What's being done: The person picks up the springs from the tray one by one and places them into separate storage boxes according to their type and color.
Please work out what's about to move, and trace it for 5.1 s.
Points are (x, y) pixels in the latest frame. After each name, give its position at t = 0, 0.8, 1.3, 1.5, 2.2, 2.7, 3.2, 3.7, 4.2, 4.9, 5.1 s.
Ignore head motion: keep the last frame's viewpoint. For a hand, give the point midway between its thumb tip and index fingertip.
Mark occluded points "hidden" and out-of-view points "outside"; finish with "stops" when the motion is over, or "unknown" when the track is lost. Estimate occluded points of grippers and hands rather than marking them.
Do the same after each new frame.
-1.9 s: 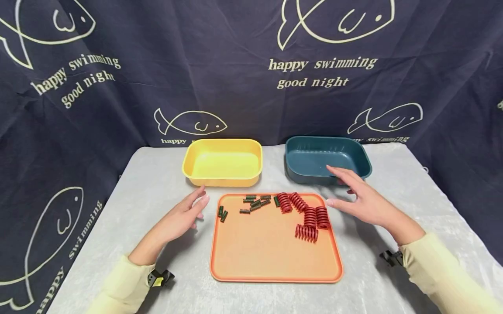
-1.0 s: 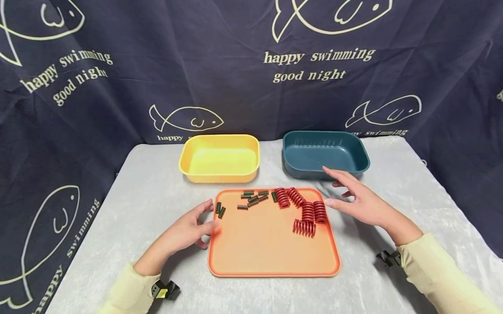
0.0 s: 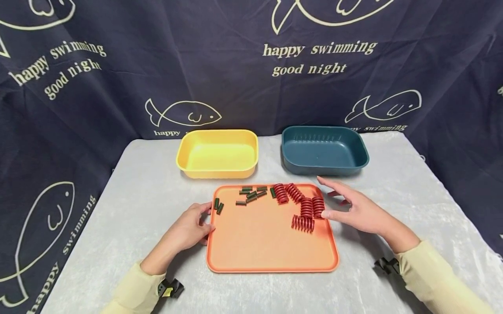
large red spring: (318, 208) (319, 207) (320, 204) (319, 197) (292, 166) (269, 153) (250, 148) (234, 154) (230, 160) (251, 162) (251, 162)
right hand: (326, 196) (321, 207) (323, 203) (321, 198) (295, 166) (272, 153) (250, 148) (234, 154) (230, 162) (231, 151) (236, 154)

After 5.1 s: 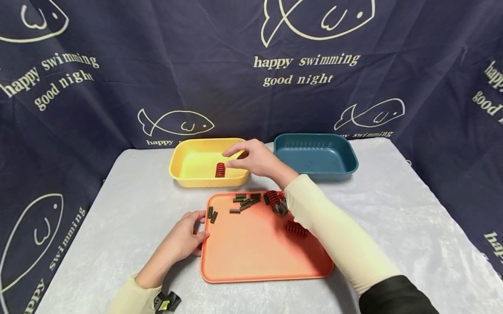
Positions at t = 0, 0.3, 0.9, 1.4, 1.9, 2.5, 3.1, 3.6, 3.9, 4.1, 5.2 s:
small dark green spring: (255, 195) (255, 195) (255, 195) (255, 195) (255, 196) (252, 198) (255, 186) (277, 159) (297, 150) (302, 153) hidden
right hand: (229, 161) (239, 168) (253, 184) (257, 192) (261, 195) (257, 200) (260, 188) (282, 159) (302, 149) (307, 151) (290, 156)

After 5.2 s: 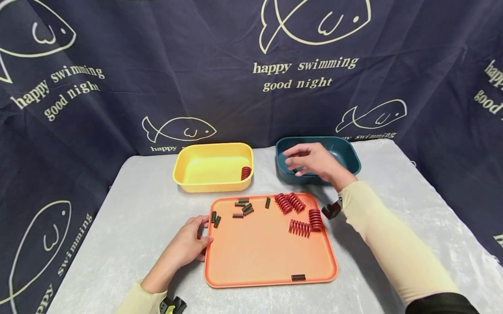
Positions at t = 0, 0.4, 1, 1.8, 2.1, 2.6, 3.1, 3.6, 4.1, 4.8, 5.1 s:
small dark green spring: (240, 204) (240, 204) (240, 204) (242, 205) (241, 203) (257, 184) (287, 155) (310, 157) (300, 164) hidden hidden
right hand: (291, 159) (262, 187) (248, 200) (249, 204) (249, 200) (263, 184) (294, 154) (318, 155) (317, 154) (299, 167) (292, 185)

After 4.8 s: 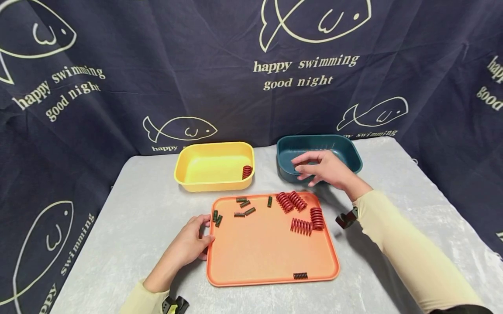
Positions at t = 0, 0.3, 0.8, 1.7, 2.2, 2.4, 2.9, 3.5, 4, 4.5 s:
large red spring: (284, 202) (284, 202) (283, 203) (280, 203) (272, 184) (269, 176) (246, 166) (229, 167) (228, 174) (234, 172)
right hand: (300, 166) (293, 184) (286, 198) (281, 202) (276, 186) (272, 178) (248, 166) (229, 167) (232, 168) (240, 162)

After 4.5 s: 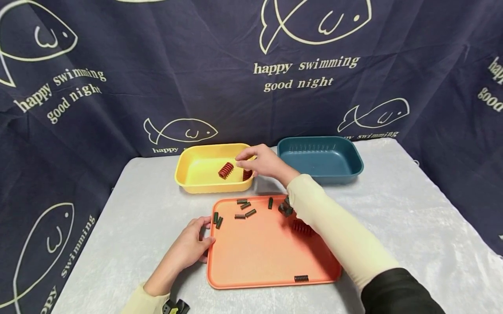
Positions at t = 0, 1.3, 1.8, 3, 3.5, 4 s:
large red spring: (297, 203) (297, 203) (297, 203) (288, 202) (275, 179) (255, 166)
right hand: (241, 163) (296, 191) (299, 197) (292, 200) (276, 176) (256, 162)

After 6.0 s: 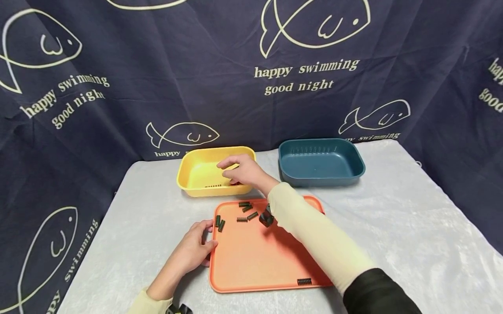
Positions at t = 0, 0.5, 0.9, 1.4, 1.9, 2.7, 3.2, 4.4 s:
right hand: (225, 172) (239, 183) (249, 192) (249, 203) (250, 212) (251, 209) (253, 213) (253, 204)

